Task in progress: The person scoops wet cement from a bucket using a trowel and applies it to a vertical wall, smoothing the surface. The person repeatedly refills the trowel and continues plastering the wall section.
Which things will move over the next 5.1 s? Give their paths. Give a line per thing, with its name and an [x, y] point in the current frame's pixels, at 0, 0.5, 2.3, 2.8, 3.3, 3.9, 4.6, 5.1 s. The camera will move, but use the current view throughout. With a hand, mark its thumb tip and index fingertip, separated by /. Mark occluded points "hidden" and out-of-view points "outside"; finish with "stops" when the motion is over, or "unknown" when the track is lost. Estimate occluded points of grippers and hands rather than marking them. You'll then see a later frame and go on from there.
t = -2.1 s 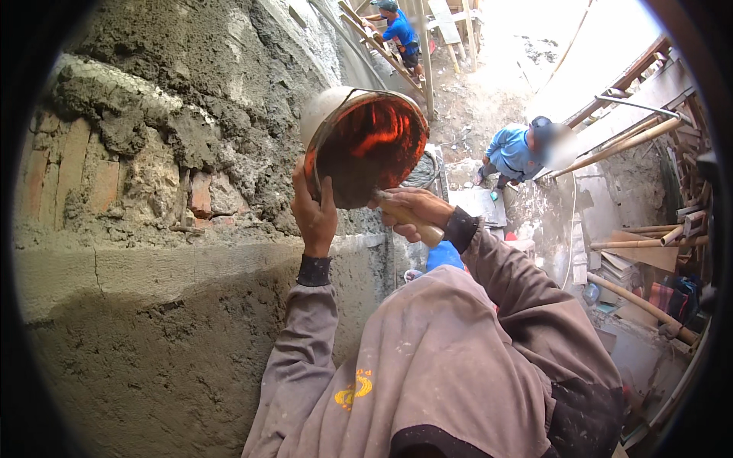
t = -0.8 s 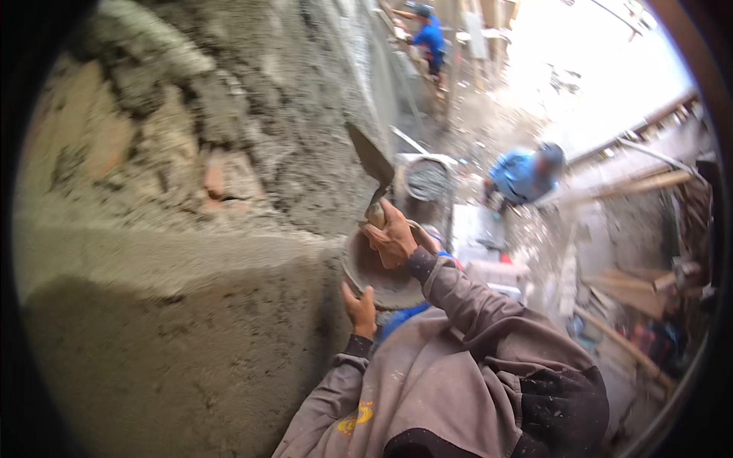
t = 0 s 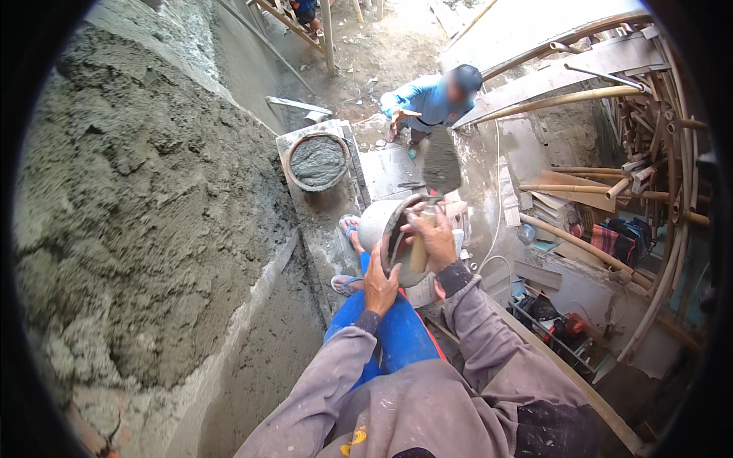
steel trowel with wooden handle: [423, 229] [437, 172] [300, 223] [381, 135] [428, 215] [426, 213] [424, 221] [423, 225]
whitish bucket with orange interior: [395, 238] [416, 177] [564, 344] [564, 344] [564, 344] hidden hidden hidden
left hand: [399, 265]/[377, 242] [330, 303]/[320, 298] [347, 303]/[337, 297] [434, 359]/[425, 344] unknown
right hand: [412, 215]/[417, 210] [421, 176]/[426, 176] [316, 268]/[321, 250] [386, 172]/[384, 156] [427, 255]/[436, 241] [427, 253]/[430, 242] [415, 251]/[422, 241] [421, 266]/[428, 254]

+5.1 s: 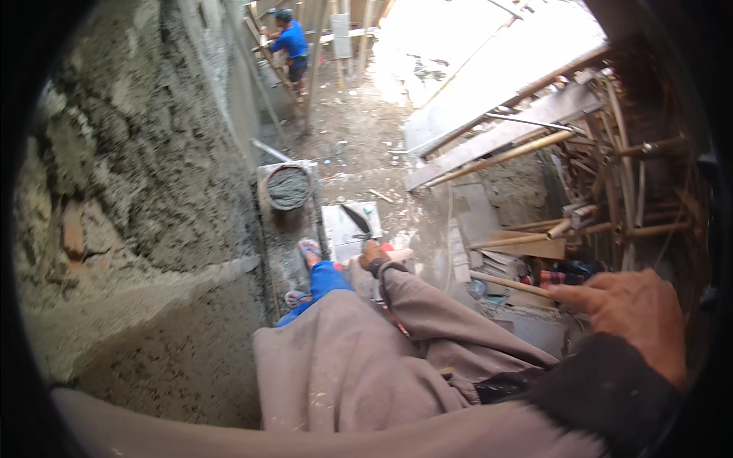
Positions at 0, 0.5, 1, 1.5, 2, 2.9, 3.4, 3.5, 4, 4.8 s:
steel trowel with wooden handle: [363, 227] [355, 226] [333, 184] [306, 169] [313, 166] [311, 202] [297, 202] [299, 203] [300, 198] [307, 149]
left hand: [573, 356]/[586, 332] [316, 271]/[322, 259] [274, 365]/[271, 363] [281, 334]/[279, 333] [279, 335]/[276, 334] [285, 337]/[283, 336] [295, 387]/[302, 389] [296, 389]/[304, 391] [281, 374]/[286, 377] [213, 339]/[216, 346]
right hand: [360, 258]/[367, 251] [351, 253]/[358, 248] [324, 195]/[328, 194] [313, 186]/[317, 183] [324, 173]/[324, 174] [310, 218]/[315, 216] [296, 206]/[301, 207] [297, 209]/[302, 211] [296, 205]/[301, 202] [292, 166]/[295, 164]

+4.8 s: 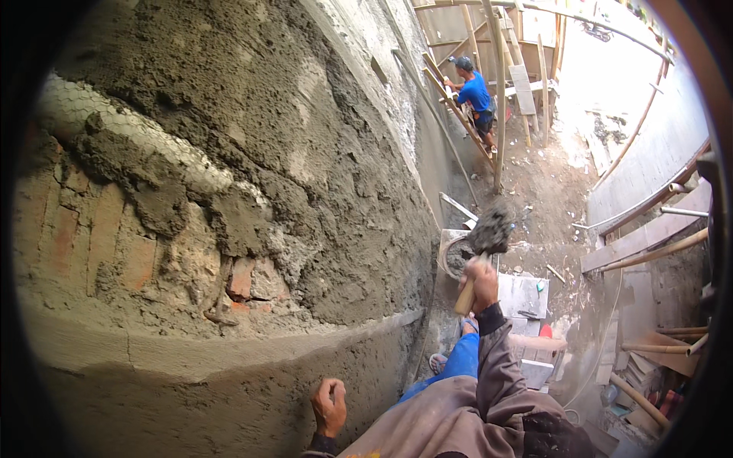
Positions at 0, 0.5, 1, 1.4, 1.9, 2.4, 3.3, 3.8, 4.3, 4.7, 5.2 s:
steel trowel with wooden handle: [484, 250] [352, 188] [495, 285] [477, 262] [482, 269] [470, 280] [442, 80] [466, 272] [472, 262] [461, 277] [468, 275]
left hand: [341, 385]/[341, 389] [367, 424]/[368, 420] [382, 430]/[384, 430] [400, 434]/[400, 436] [400, 431]/[400, 433] [399, 431]/[399, 432] [391, 382]/[391, 382] [396, 428]/[397, 428] [411, 437]/[409, 441] [411, 431]/[410, 435] [409, 419]/[407, 423]
right hand: [468, 264]/[471, 261] [347, 196]/[353, 183] [500, 300]/[502, 298] [482, 270]/[483, 270] [486, 282]/[492, 279] [466, 288]/[473, 287] [410, 92]/[422, 87] [471, 295]/[473, 285] [478, 270]/[479, 269] [459, 282]/[463, 282] [465, 284]/[472, 278]

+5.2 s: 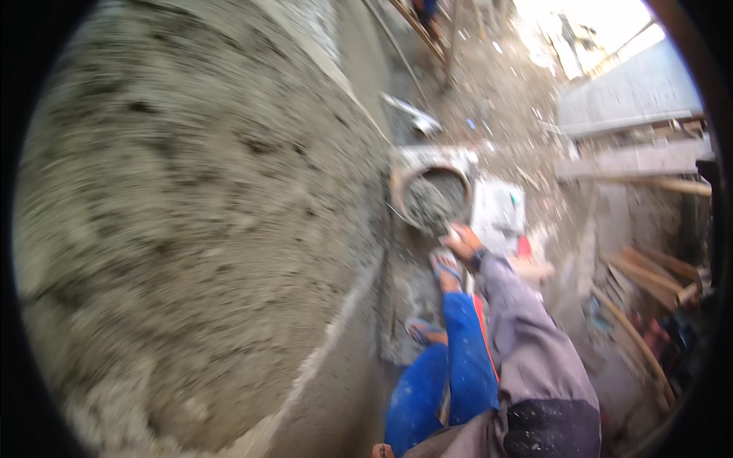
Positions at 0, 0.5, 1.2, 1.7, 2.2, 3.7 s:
steel trowel with wooden handle: [444, 226] hidden [460, 244] [451, 209] [434, 199] [454, 221]
left hand: [396, 432]/[395, 434] [372, 422]/[373, 424] [393, 452]/[392, 451] [403, 454]/[402, 454] [404, 449]/[403, 449] [373, 431]/[375, 431]

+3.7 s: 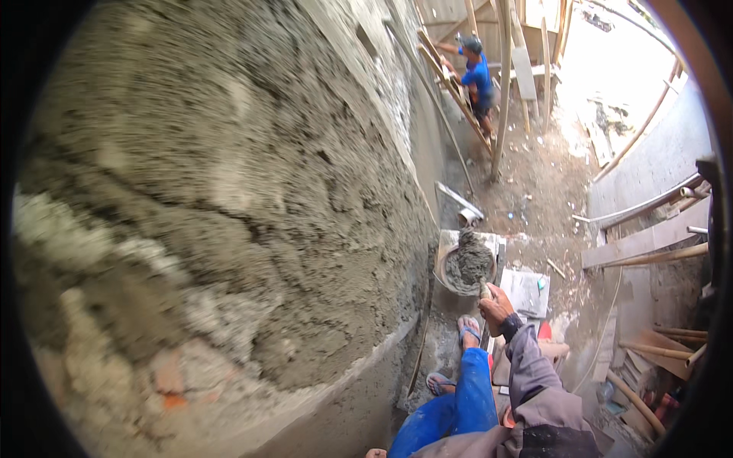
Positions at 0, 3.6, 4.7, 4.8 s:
steel trowel with wooden handle: [480, 277] [481, 327] [467, 290] [469, 290]
left hand: [384, 448]/[386, 450] outside outside outside
right hand: [479, 302]/[480, 294] [484, 349]/[487, 343] [467, 300]/[472, 300] [469, 300]/[473, 300]

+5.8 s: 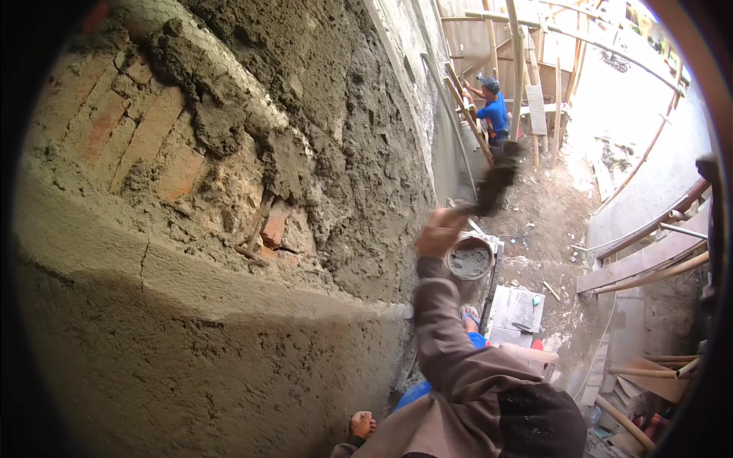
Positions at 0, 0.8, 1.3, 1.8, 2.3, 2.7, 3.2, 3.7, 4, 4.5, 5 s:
steel trowel with wooden handle: [483, 200] [489, 248] [485, 254] [480, 284] [483, 257] [501, 270] [480, 263] [505, 271] [496, 279] [458, 248] [459, 247]
left hand: [370, 412]/[370, 414] [442, 322]/[440, 323] [450, 273]/[450, 271] [455, 268]/[455, 264] [460, 262]/[459, 256] [464, 262]/[463, 256] [464, 259]/[462, 254] [456, 270]/[455, 269] [448, 264]/[449, 264] [508, 288]/[503, 279] [506, 284]/[499, 273]
right hand: [443, 205]/[465, 200] [493, 258]/[496, 259] [488, 261]/[493, 265] [479, 284]/[480, 285] [487, 255]/[484, 256] [502, 272]/[501, 274] [483, 271]/[485, 271] [503, 289]/[507, 283] [498, 297]/[503, 288] [464, 248]/[462, 249] [465, 248]/[468, 247]

